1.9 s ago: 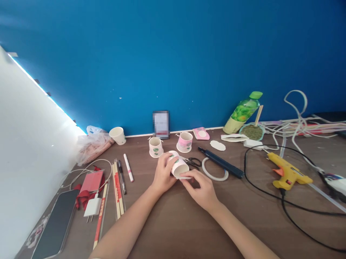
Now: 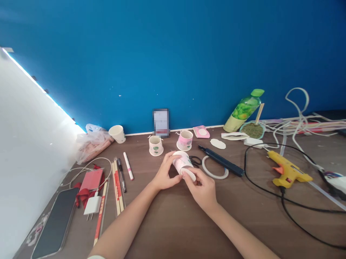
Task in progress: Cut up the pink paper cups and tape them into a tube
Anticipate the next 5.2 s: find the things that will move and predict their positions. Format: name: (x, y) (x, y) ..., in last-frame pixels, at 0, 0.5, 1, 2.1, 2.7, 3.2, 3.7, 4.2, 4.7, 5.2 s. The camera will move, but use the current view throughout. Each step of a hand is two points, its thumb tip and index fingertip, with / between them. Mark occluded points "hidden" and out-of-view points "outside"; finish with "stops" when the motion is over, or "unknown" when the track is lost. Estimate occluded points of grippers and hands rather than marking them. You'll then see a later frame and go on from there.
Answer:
left hand: (183, 175)/(181, 157) (182, 174)/(183, 158) (179, 169)/(184, 157) (185, 178)/(188, 160) (185, 179)/(188, 158) (184, 176)/(187, 158) (189, 184)/(186, 157) (186, 176)/(186, 160) (185, 175)/(177, 154) (180, 169)/(177, 173)

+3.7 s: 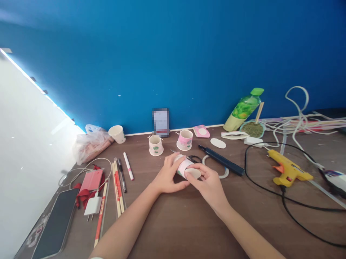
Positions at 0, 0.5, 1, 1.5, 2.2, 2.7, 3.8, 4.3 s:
pink paper cup with green print: (184, 166) (183, 167) (184, 161) (186, 160) (183, 157) (178, 155) (178, 165) (178, 163)
white paper cup bottom disc: (193, 173) (192, 173) (194, 171) (190, 174) (192, 175) (205, 154) (216, 143) (216, 143)
left hand: (189, 183)/(186, 157) (186, 176)/(186, 160) (185, 175)/(177, 154) (180, 168)/(178, 173) (174, 166)/(171, 175) (171, 163)/(167, 173) (174, 164)/(170, 152) (180, 167)/(175, 152)
right hand: (186, 172)/(187, 171) (186, 173)/(186, 170) (189, 172)/(189, 171) (187, 172)/(186, 173) (188, 173)/(187, 171) (210, 154)/(211, 152) (181, 167)/(184, 155) (181, 167)/(184, 153)

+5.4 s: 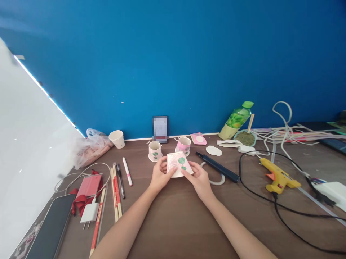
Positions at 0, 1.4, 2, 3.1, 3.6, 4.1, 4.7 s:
pink paper cup with green print: (179, 164) (183, 178) (180, 170) (169, 162) stops
left hand: (178, 168)/(171, 157) (177, 168)/(176, 175) (172, 164)/(172, 165) (167, 160)/(167, 164) stops
right hand: (182, 170)/(185, 163) (188, 166)/(186, 166) (191, 164)/(186, 164) (199, 165)/(195, 165) (191, 170)/(189, 166) (194, 180)/(196, 177) (192, 172)/(191, 175)

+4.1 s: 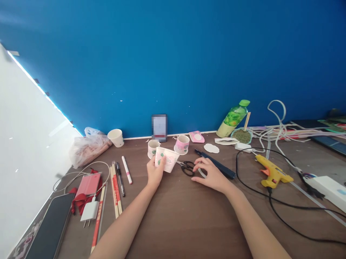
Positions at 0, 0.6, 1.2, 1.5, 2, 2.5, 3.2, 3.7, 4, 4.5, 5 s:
pink paper cup with green print: (167, 159) (167, 159) (167, 160) (169, 160) (168, 160) (180, 162) (180, 159) (179, 158) (178, 158) (174, 161) (181, 164)
black-handled scissors: (185, 167) (185, 167) (185, 167) (185, 167) (195, 154) (202, 164) (201, 166) (199, 164) (197, 164) (191, 166) (202, 162)
left hand: (165, 158)/(164, 162) (165, 157)/(164, 160) (165, 158)/(164, 161) (167, 159)/(166, 162) (165, 158)/(165, 158) (174, 163)/(173, 157) (173, 161)/(173, 163) (173, 161)/(173, 161) (173, 161)/(172, 161) (172, 160)/(171, 157) (181, 172)/(174, 159)
right hand: (192, 178)/(195, 174) (190, 169)/(190, 172) (195, 162)/(195, 168) (187, 168)/(188, 166) (192, 162)/(196, 159) (186, 165)/(191, 161) (183, 167)/(191, 164) (183, 166)/(191, 164) (183, 166)/(190, 165) (181, 168)/(188, 166) (189, 164)/(196, 163)

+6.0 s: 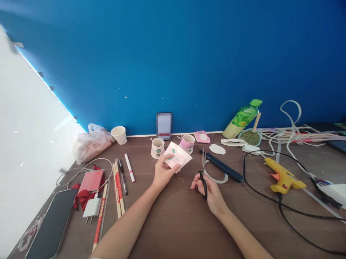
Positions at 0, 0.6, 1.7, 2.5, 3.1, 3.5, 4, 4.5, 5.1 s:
pink paper cup with green print: (177, 156) (173, 154) (179, 159) (177, 158) (175, 158) (187, 169) (187, 179) (188, 182) (188, 184)
black-handled scissors: (203, 173) (197, 179) (196, 179) (195, 178) (219, 172) (218, 173) (214, 168) stops
left hand: (179, 165)/(175, 157) (177, 161)/(170, 155) (184, 169)/(177, 163) (181, 166)/(173, 155) (178, 164)/(172, 155) (189, 179)/(183, 167) (183, 167)/(183, 170) (187, 172)/(186, 168) (187, 172)/(188, 172)
right hand: (195, 178)/(196, 181) (195, 184)/(196, 193) (192, 181)/(193, 191) (193, 182)/(194, 191) (207, 172)/(214, 177) (199, 176)/(208, 177) stops

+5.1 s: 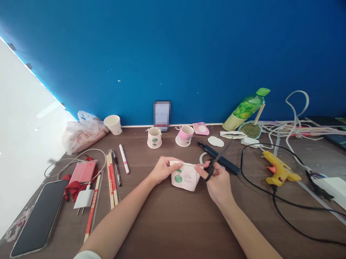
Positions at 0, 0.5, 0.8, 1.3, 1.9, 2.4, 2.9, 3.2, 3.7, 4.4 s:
pink paper cup with green print: (185, 176) (187, 176) (187, 176) (186, 174) (188, 172) (189, 168) stops
black-handled scissors: (216, 160) (217, 158) (215, 158) (217, 157) (218, 160) (218, 167) (209, 171) (208, 178) stops
left hand: (184, 164)/(185, 165) (181, 163)/(187, 164) (181, 162)/(187, 162) (180, 160)/(187, 163) (187, 170)/(186, 165) (186, 168)/(183, 167) (185, 168)/(185, 167) stops
right hand: (195, 168)/(205, 167) (199, 165)/(207, 166) (198, 167)/(206, 166) (200, 166)/(208, 166) (201, 165)/(209, 165) (199, 170)/(206, 166) (203, 170)/(202, 166) (203, 170)/(200, 168) (202, 171)/(201, 169) (208, 172)/(202, 170)

